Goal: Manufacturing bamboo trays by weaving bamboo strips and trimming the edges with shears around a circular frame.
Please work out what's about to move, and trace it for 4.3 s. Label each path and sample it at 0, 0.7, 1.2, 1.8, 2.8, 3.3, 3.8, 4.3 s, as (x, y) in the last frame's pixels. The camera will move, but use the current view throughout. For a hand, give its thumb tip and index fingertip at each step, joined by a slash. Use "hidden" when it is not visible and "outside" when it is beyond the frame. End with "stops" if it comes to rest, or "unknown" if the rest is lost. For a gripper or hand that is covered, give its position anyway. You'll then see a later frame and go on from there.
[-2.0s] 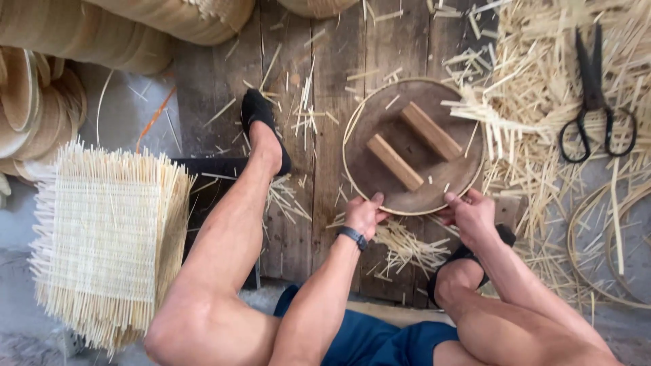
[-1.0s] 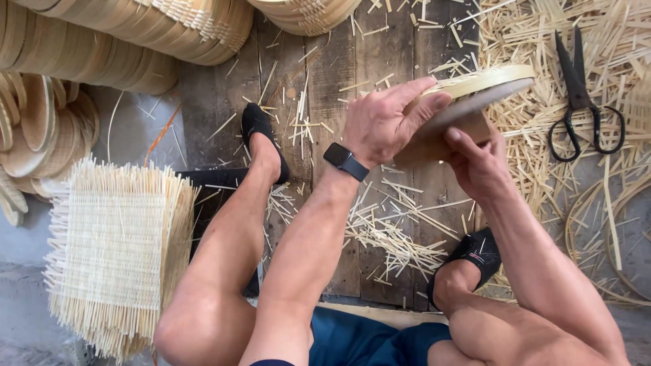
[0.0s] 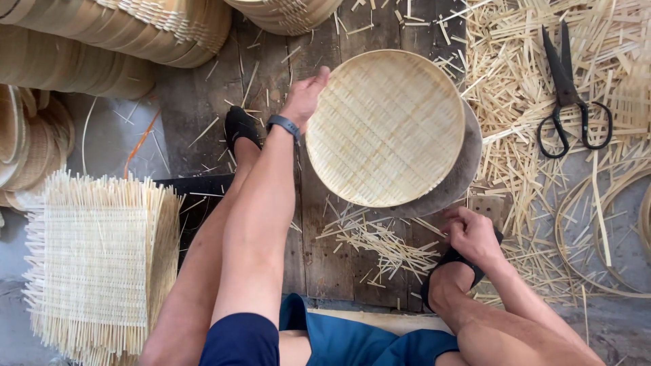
round woven bamboo tray: (384, 128) (418, 136) outside outside outside outside stops
square woven bamboo mat: (94, 264) (94, 264) (94, 264) (94, 264) (94, 264) (92, 264) (5, 265) (387, 156)
left hand: (323, 69)/(334, 79) (388, 214)/(408, 200) (332, 34)/(349, 28) outside outside (167, 274)/(115, 255) (20, 284)/(24, 272) (389, 232)/(398, 215)
right hand: (452, 226)/(440, 221) (494, 204)/(485, 199) (464, 218)/(463, 215) (460, 216)/(460, 212) (459, 215)/(458, 211) (444, 191)/(439, 202) (451, 202)/(445, 213) (540, 145)/(483, 155)

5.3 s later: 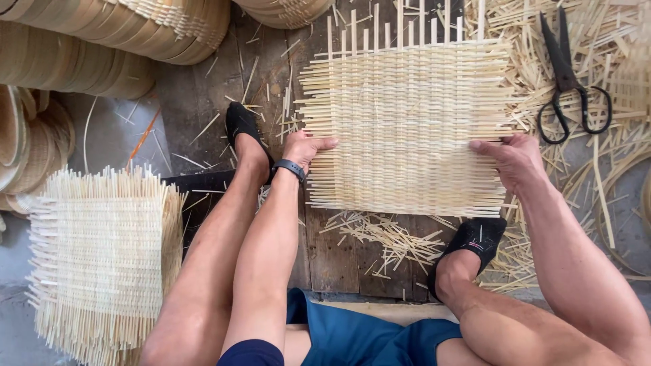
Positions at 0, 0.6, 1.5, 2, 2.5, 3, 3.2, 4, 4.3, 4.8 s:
square woven bamboo mat: (407, 124) (418, 105) (410, 119) (412, 129) stops
thin bamboo hoop: hidden hidden outside (567, 49) (481, 89) (472, 183) (473, 171) (460, 138) (461, 166) (410, 95)
left hand: (336, 143)/(330, 132) (393, 185)/(421, 142) (387, 208)/(415, 152) (383, 83)/(406, 69) (336, 101)/(355, 118) (369, 116)/(364, 145) (369, 118)/(368, 147) (327, 105)/(354, 117) (356, 106)/(352, 138) (307, 121)/(319, 127)
right hand: (474, 144)/(478, 133) (485, 130)/(493, 121) outside outside outside/(592, 71) (522, 85)/(544, 117) (538, 69)/(546, 104) (568, 26)/(539, 56) (514, 54)/(530, 83) (520, 86)/(510, 70)

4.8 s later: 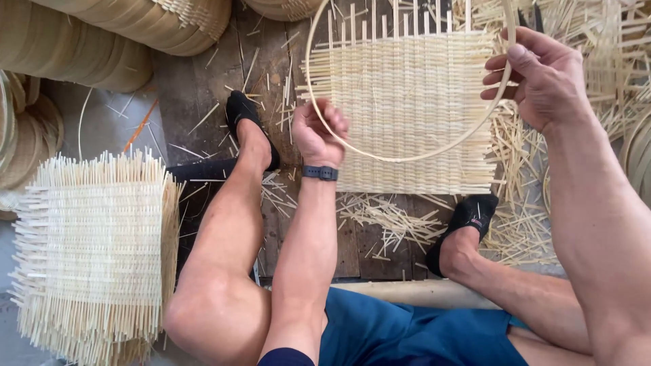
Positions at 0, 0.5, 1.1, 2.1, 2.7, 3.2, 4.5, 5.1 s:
square woven bamboo mat: (405, 112) (405, 112) (405, 112) (405, 112) (414, 84) (417, 83) (414, 91) (414, 83)
thin bamboo hoop: (409, 61) (404, 101) (401, 102) (402, 110) (410, 98) (412, 97) (411, 98) (412, 90)
left hand: (307, 94)/(320, 99) (330, 111)/(326, 100) (331, 110)/(326, 100) (333, 119)/(328, 113) (404, 27)/(397, 34) (403, 23)/(400, 16) (408, 17)/(397, 35) (346, 51)/(342, 71)
right hand: (513, 44)/(502, 33) (474, 97)/(480, 80) (471, 97)/(476, 95) (469, 105)/(475, 104) (390, 152)/(381, 124) (374, 157)/(377, 126) (462, 24)/(457, 59) (351, 36)/(387, 47)

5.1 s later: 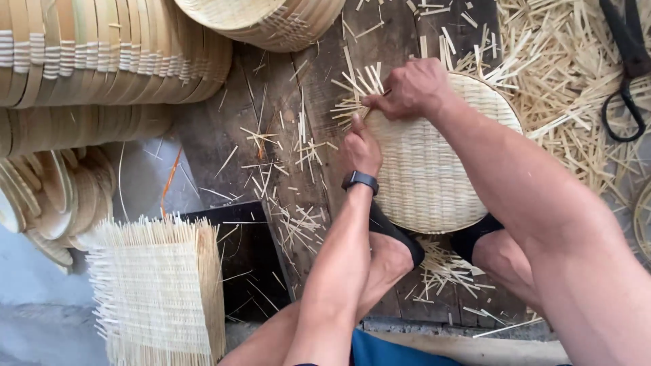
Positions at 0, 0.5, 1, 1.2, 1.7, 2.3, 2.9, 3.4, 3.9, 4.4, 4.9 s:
round wooden mold with two handles: hidden hidden hidden hidden (433, 158) (422, 176) (425, 181) (417, 180) (421, 184) (411, 190) (422, 179)
square woven bamboo mat: (439, 153) (421, 150) (425, 147) (418, 162) (432, 160) (421, 176) (425, 181) (417, 179) (421, 183) (411, 189) (422, 179)
thin bamboo hoop: (439, 153) (421, 150) (425, 147) (419, 163) (432, 160) (422, 176) (425, 181) (417, 180) (421, 184) (411, 190) (422, 179)
large black shears: (635, 63) (635, 63) (635, 63) (635, 63) (635, 63) (615, 85) outside (607, 82) (545, 164) (515, 181) (521, 177)
left hand: (359, 117)/(359, 128) (344, 110)/(348, 134) (357, 144)/(352, 142) (344, 149)/(349, 147) (333, 155)/(345, 151) (413, 218)/(442, 142) (422, 215)/(444, 148) (455, 171)/(390, 149) (457, 194)/(411, 144) (445, 200)/(426, 152) (455, 185)/(430, 149)
right hand: (362, 103)/(406, 106) (446, 111)/(452, 87) (525, 185)/(530, 175) (481, 172)/(498, 173) (573, 137)/(523, 150) (600, 147)/(649, 119) outside (592, 101)/(625, 121) (518, 192)/(531, 223) (504, 209)/(515, 217) (513, 197)/(565, 203)

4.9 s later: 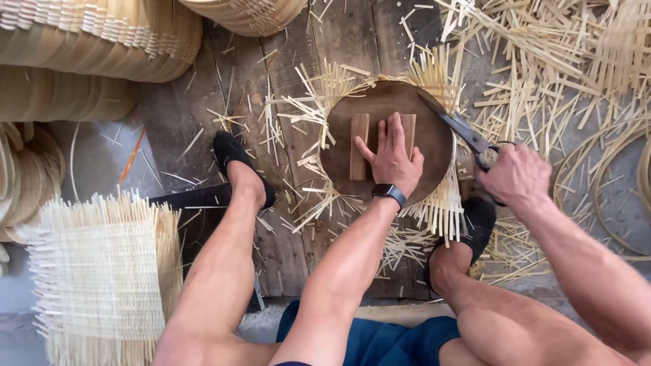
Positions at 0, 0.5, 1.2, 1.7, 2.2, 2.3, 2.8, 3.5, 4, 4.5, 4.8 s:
large black shears: (475, 142) (468, 114) (477, 115) (470, 114) (481, 127) (490, 116) (486, 117) (452, 105) (452, 104) (451, 105) (459, 110)
left hand: (416, 150)/(393, 113) (414, 159)/(397, 116) (406, 171)/(417, 126) (414, 175)/(409, 138) (421, 165)/(410, 142) (423, 166)/(411, 142) (424, 185)/(410, 165) (412, 188)/(401, 181) (425, 149)/(368, 126) (427, 163)/(378, 124) (423, 168)/(381, 122)
right hand: (468, 162)/(513, 167) (486, 134)/(512, 119) (489, 129)/(515, 118) (481, 129)/(500, 133) (496, 136)/(519, 146) (502, 132)/(527, 137) (495, 136)/(518, 130) (471, 126)/(495, 95) (469, 122)/(498, 105) (478, 117)/(496, 96) (476, 121)/(504, 109)

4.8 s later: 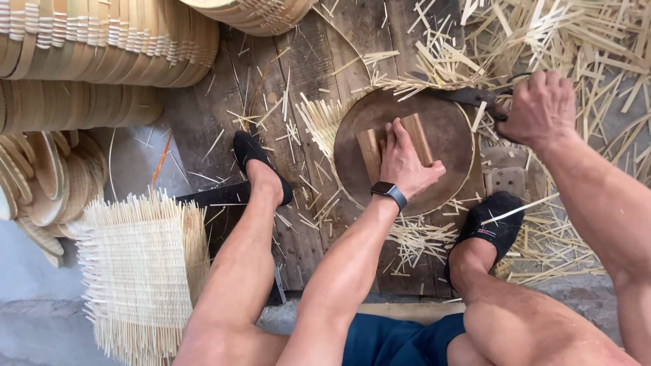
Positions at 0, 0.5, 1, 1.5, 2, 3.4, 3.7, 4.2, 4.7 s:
large black shears: (478, 98) (480, 101) (482, 115) (469, 99) (467, 96) (491, 95) (487, 92) (465, 88) (576, 81)
left hand: (437, 163)/(392, 117) (436, 172)/(400, 117) (433, 164)/(398, 116) (432, 171)/(403, 116) (424, 180)/(421, 126) (390, 193)/(420, 175) (383, 198)/(406, 183) (438, 149)/(377, 119) (403, 104)/(388, 82)
right hand: (498, 109)/(530, 94) (503, 117)/(520, 105) (501, 137)/(536, 114) (498, 112)/(521, 93) (489, 112)/(519, 86) (510, 118)/(545, 94) (509, 102)/(533, 95) (490, 109)/(513, 89) (560, 126)/(624, 110)

